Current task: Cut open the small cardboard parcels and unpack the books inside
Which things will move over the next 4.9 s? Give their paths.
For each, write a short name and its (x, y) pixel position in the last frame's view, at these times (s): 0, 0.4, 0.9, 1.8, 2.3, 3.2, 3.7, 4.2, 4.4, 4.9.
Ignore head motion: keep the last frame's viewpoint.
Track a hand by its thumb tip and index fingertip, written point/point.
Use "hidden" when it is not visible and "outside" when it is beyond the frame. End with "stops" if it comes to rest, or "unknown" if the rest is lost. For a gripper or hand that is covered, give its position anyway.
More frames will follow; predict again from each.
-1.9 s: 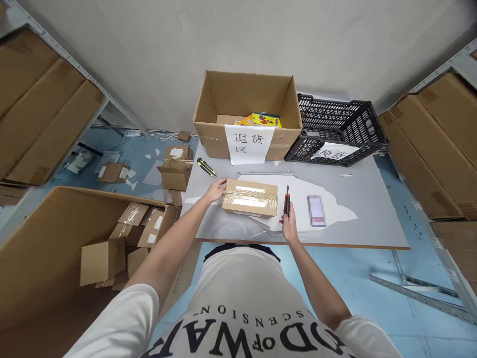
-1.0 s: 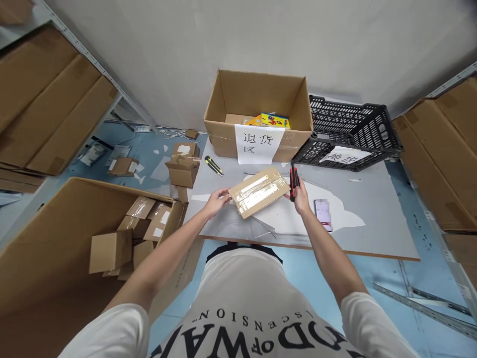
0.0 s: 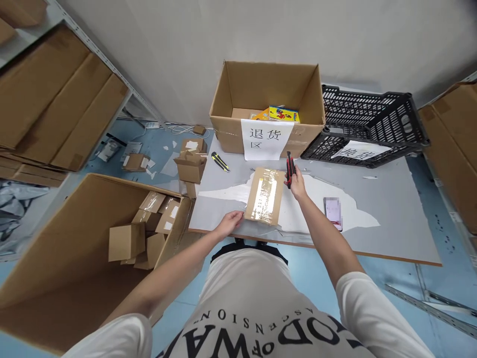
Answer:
red and black utility knife: (290, 170) (301, 211) (290, 214) (292, 177) (311, 180) (307, 200) (309, 207) (309, 221) (312, 222) hidden
left hand: (244, 214)/(245, 214) (251, 168)/(253, 169) (259, 161)/(260, 168) (238, 198)/(239, 196) (237, 197)/(234, 190) (265, 211)/(263, 179) (264, 210)/(263, 180) (263, 210)/(263, 181) (264, 213)/(263, 182) (253, 219)/(255, 201)
right hand: (292, 173)/(297, 165) (300, 220)/(298, 214) (290, 224)/(286, 220) (293, 174)/(291, 174) (305, 185)/(304, 181) (306, 211)/(306, 201) (312, 218)/(308, 208) (312, 229)/(309, 217) (315, 228)/(315, 216) unknown

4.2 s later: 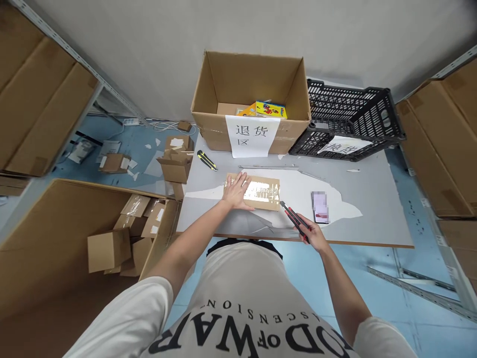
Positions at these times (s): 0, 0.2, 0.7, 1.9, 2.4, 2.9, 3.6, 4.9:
red and black utility knife: (296, 221) (299, 222) hidden hidden (279, 218) stops
left hand: (253, 210)/(251, 179) (253, 212)/(251, 181) (242, 219)/(244, 201) (242, 225)/(244, 202) (242, 226)/(244, 202) (240, 226)/(245, 203) (226, 209)/(233, 180) (248, 205)/(245, 205)

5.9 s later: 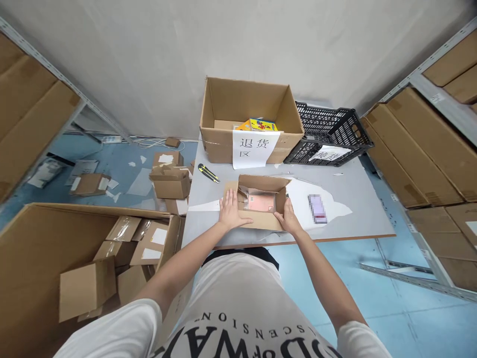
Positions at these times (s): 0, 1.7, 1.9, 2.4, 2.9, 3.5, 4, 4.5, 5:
small taped cardboard parcel: (261, 203) (275, 195) (276, 200) (277, 192) stops
small pink book: (261, 203) hidden (255, 201) (263, 199) (266, 180) (279, 190) (283, 190) (283, 193) (273, 188)
translucent white wrapping bag: (258, 201) hidden (253, 201) (261, 200) (266, 184) (225, 188) (207, 194) stops
left hand: (251, 221)/(235, 191) (253, 218)/(236, 190) (253, 218)/(237, 191) (261, 191)/(254, 174) (253, 191)/(254, 191) (210, 194)/(209, 194) (219, 194)/(211, 182) (277, 209)/(273, 191) (266, 193)/(268, 186)

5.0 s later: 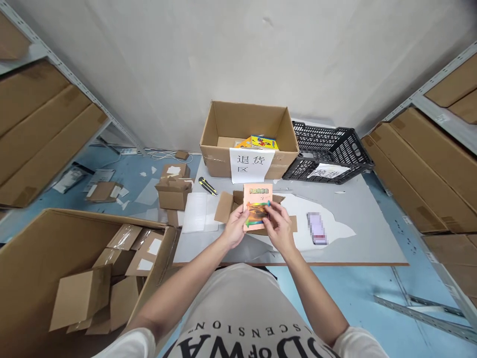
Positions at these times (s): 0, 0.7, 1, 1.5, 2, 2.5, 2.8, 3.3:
small taped cardboard parcel: (237, 209) (237, 209) (237, 209) (237, 209) (237, 209) (237, 209) (267, 205) (250, 208)
small pink book: (258, 207) (257, 212) (256, 211) (273, 157) hidden hidden hidden hidden
left hand: (251, 211)/(256, 203) (247, 214)/(252, 211) (247, 212)/(250, 209) (237, 213)/(237, 206) (228, 218)/(221, 204) (218, 233)/(220, 223) (229, 236)/(231, 229) (228, 235)/(228, 224)
right hand: (266, 220)/(266, 206) (270, 220)/(266, 212) (268, 224)/(267, 210) (281, 166)/(280, 159) (284, 147)/(282, 146) (296, 234)/(297, 226) (274, 240)/(272, 235) (271, 235)/(271, 227)

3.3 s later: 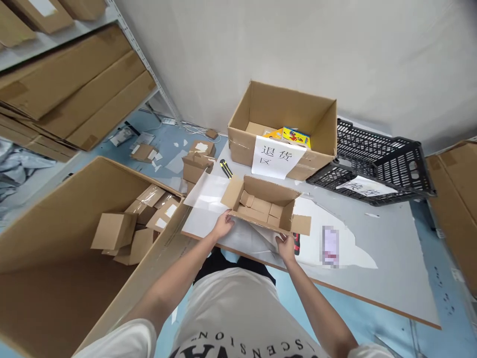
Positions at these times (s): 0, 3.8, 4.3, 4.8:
small taped cardboard parcel: (262, 207) (195, 178) stops
small cardboard parcel with white label: (169, 210) (88, 228) (181, 200) (268, 208)
left hand: (235, 222)/(238, 212) outside/(40, 238) (123, 210)/(158, 190) (250, 200)/(256, 194)
right hand: (278, 237)/(280, 228) (90, 209)/(95, 203) (202, 199)/(205, 187) (290, 215)/(289, 205)

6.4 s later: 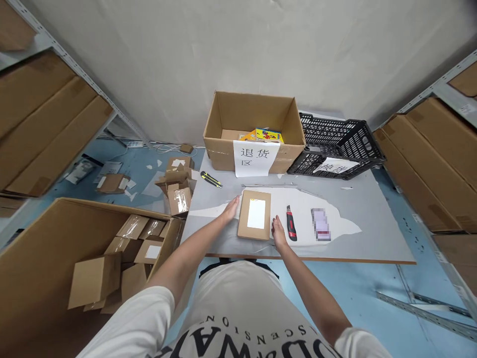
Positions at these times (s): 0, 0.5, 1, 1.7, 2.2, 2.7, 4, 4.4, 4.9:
right hand: (275, 221)/(277, 216) (269, 244)/(261, 242) (283, 222)/(272, 221) (277, 202)/(271, 204) (271, 229)/(269, 222) (278, 210)/(277, 215) (272, 226)/(274, 214) (273, 223)/(273, 213) (277, 211)/(275, 210)

